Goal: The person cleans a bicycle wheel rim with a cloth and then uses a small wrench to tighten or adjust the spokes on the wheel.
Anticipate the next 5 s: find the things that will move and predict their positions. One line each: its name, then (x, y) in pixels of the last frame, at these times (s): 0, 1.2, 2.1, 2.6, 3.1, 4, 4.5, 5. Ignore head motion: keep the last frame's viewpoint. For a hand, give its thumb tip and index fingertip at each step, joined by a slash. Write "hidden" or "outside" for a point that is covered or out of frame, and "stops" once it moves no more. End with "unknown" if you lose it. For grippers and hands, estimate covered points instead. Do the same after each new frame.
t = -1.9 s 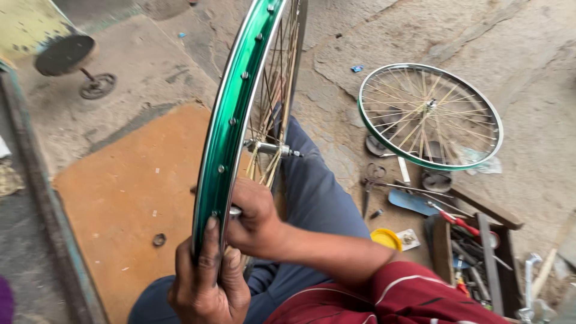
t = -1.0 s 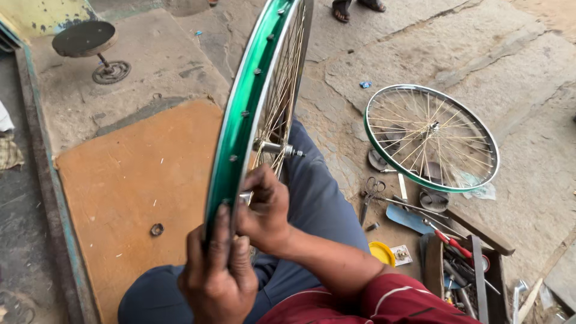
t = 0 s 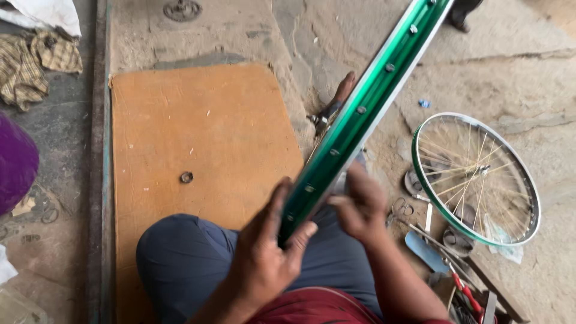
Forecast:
green-rimmed bicycle wheel: (353, 121) (353, 135) (344, 141) (350, 153) (340, 148) (348, 144) (343, 154) (343, 141)
round metal spoke wrench: (335, 198) (357, 154) hidden hidden (305, 189) (336, 186) hidden hidden
left hand: (311, 228)/(284, 179) (323, 233)/(311, 194) (280, 223)/(273, 192) (285, 223)/(276, 187) (277, 225)/(273, 194) (275, 217)/(277, 189) (282, 221)/(279, 189) (278, 259)/(269, 218)
right hand: (344, 201)/(350, 164) (295, 190)/(297, 175) (314, 156)/(311, 151) (303, 188)/(294, 181) (313, 195)/(310, 183) (328, 193)/(337, 158) (317, 186)/(289, 179) (319, 214)/(286, 185)

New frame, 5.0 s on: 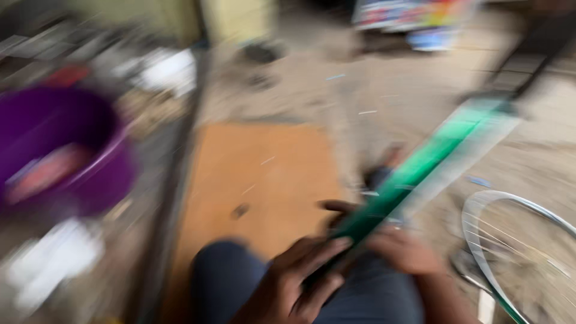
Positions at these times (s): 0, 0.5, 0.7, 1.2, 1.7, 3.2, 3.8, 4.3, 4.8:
green-rimmed bicycle wheel: (400, 184) (371, 213) (374, 206) (369, 179) (399, 183) (427, 195) (407, 185) stops
round metal spoke wrench: hidden hidden hidden hidden (375, 196) (400, 224) hidden hidden hidden
left hand: (325, 278)/(324, 238) (89, 152)/(46, 150) (44, 151)/(30, 158) (231, 209)/(243, 196) (321, 247)/(323, 221) (347, 272)/(353, 232) (348, 248)/(352, 213) (360, 260)/(331, 211) (355, 254)/(332, 211)
right hand: (367, 248)/(340, 217) (366, 238)/(350, 217) (372, 228)/(363, 215) (324, 240)/(311, 220) (358, 204)/(383, 187) (390, 232)/(381, 210) (364, 214)/(346, 213) (391, 227)/(359, 211) (373, 235)/(360, 211)

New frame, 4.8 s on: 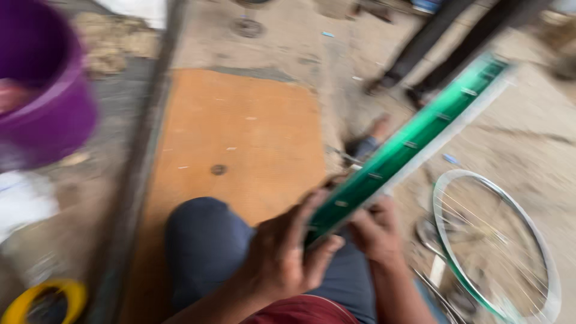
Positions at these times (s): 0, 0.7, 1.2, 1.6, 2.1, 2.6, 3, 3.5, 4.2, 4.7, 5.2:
green-rimmed bicycle wheel: (392, 162) (384, 175) (398, 168) (402, 152) (400, 161) (405, 163) (406, 159) (404, 153) (384, 156) (387, 174) (412, 163)
round metal spoke wrench: hidden hidden hidden hidden hidden (383, 184) (384, 166) (382, 165) hidden hidden hidden
left hand: (334, 236)/(313, 190) (347, 235)/(361, 211) (356, 255)/(361, 213) (350, 249)/(353, 207) (346, 231)/(355, 200) (307, 227)/(315, 200) (318, 221)/(329, 188) (327, 218)/(334, 183) (308, 232)/(316, 204) (344, 246)/(352, 208) (339, 253)/(336, 209)
right hand: (352, 215)/(341, 189) (396, 190)/(411, 165) (402, 183)/(381, 172) (365, 209)/(351, 194) (347, 208)/(366, 186) (358, 199)/(396, 172) (361, 185)/(395, 151) (362, 174)/(404, 159) (336, 192)/(330, 207) (337, 209)/(348, 185) (383, 199)/(391, 183)

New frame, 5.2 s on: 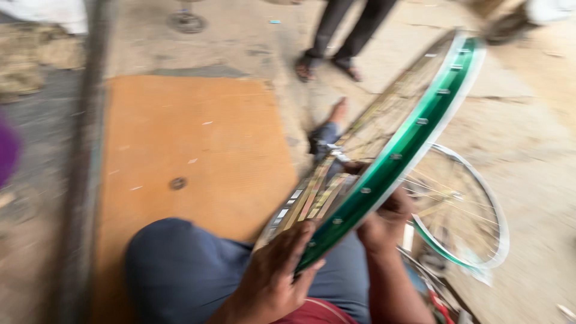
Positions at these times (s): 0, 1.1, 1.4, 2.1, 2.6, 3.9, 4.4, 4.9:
green-rimmed bicycle wheel: (378, 157) (371, 157) (367, 154) (360, 155) (357, 140) (366, 148) stops
left hand: (320, 262)/(310, 222) (295, 256)/(307, 232) (291, 253)/(303, 226) (313, 249)/(308, 212) (298, 247)/(293, 212) (329, 244)/(306, 199) (337, 249)/(307, 204) (337, 243)/(306, 197)
right hand: (355, 197)/(360, 178) (357, 199)/(337, 181) (328, 198)/(330, 175) (346, 189)/(344, 183) (289, 206)/(300, 198) (346, 204)/(338, 178) (332, 205)/(339, 183) (337, 199)/(351, 182)

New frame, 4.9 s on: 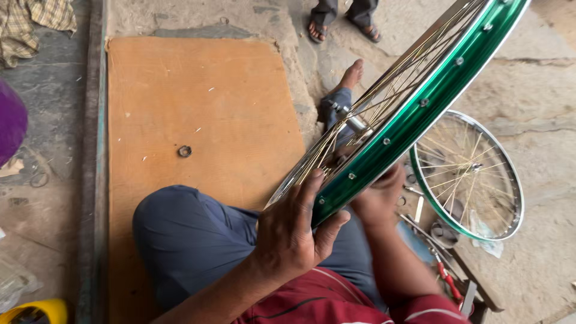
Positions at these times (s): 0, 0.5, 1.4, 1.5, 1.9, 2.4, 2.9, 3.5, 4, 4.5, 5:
green-rimmed bicycle wheel: (383, 117) (378, 122) (393, 118) (385, 114) (387, 122) (402, 116) (387, 116) (394, 123) (396, 133) (379, 118) (300, 110)
left hand: (346, 215)/(315, 168) (342, 214)/(316, 169) (337, 209)/(348, 173) (342, 210)/(344, 172) (329, 218)/(313, 171) (353, 213)/(320, 163) (342, 211)/(337, 169) (338, 234)/(339, 198) (317, 263)/(316, 238) (287, 235)/(289, 207) (87, 160)/(95, 129)
right hand: (343, 169)/(358, 152) (358, 191)/(357, 160) (356, 178)/(330, 167) (343, 166)/(313, 160) (349, 195)/(321, 187) (364, 190)/(337, 159) (339, 187)/(324, 159) (347, 212)/(331, 182) (334, 233)/(319, 205) (312, 211)/(305, 191) (115, 153)/(119, 107)

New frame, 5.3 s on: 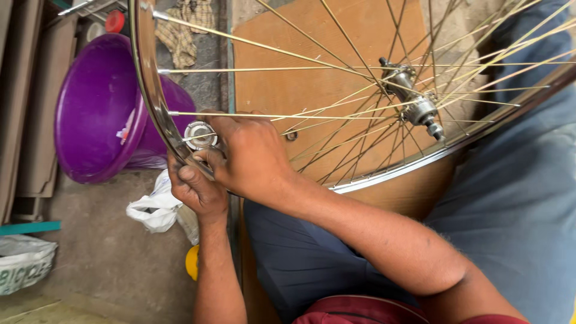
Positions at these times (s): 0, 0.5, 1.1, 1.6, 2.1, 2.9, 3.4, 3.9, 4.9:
green-rimmed bicycle wheel: (396, 86) (405, 89) (402, 91) (411, 93) (412, 88) (322, 94) hidden hidden (385, 79)
round metal spoke wrench: (200, 136) (205, 134) (204, 136) (209, 142) (210, 142) (295, 139) (457, 83) (548, 51) (287, 112)
left hand: (186, 168)/(192, 139) (190, 167)/(197, 137) (192, 171)/(193, 138) (194, 177)/(207, 152) (155, 107)/(162, 65) (150, 137)/(146, 129) unknown
right hand: (205, 155)/(204, 120) (210, 152)/(211, 119) (210, 147)/(211, 124) (220, 146)/(226, 143) (218, 155)/(219, 133) (305, 168)/(282, 150) outside (557, 52)/(531, 54) (301, 109)/(295, 96)

